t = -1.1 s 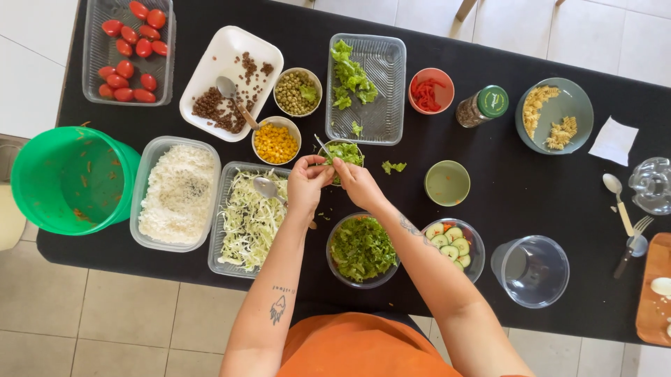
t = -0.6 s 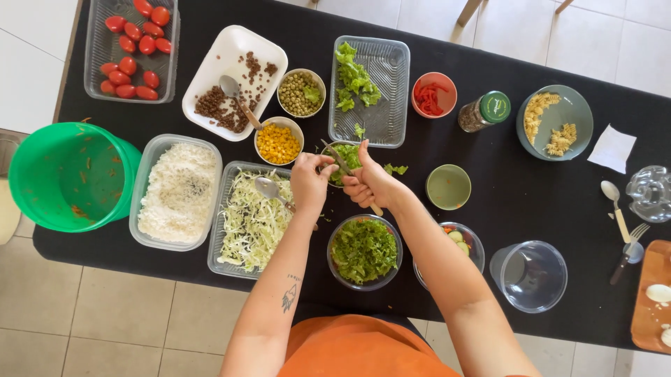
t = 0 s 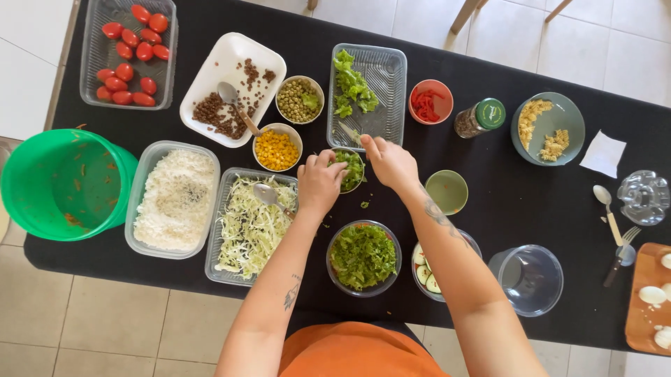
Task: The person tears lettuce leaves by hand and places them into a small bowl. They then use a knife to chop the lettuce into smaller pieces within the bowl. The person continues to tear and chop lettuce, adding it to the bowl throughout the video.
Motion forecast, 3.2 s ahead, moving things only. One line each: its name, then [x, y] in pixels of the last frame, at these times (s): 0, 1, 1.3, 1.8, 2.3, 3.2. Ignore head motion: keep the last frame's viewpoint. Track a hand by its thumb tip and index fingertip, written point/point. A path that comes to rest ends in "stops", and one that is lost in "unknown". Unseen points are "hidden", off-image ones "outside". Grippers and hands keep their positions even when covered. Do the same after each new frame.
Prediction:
small beige bowl: [347, 171] [417, 216] [491, 285] [526, 306] [578, 279] [541, 246]
bunch of chopped lettuce: [350, 169] [417, 213] [483, 280] [473, 293] [474, 281] [473, 281]
left hand: [346, 172]/[343, 168] [423, 246]/[421, 200] [454, 313]/[488, 261] [410, 288]/[424, 266] [466, 275]/[480, 264] [456, 280]/[460, 267]
right hand: [360, 136]/[371, 162] [435, 216]/[430, 200] [500, 293]/[510, 271] [494, 310]/[534, 301] [595, 289]/[595, 276] [484, 303]/[483, 294]

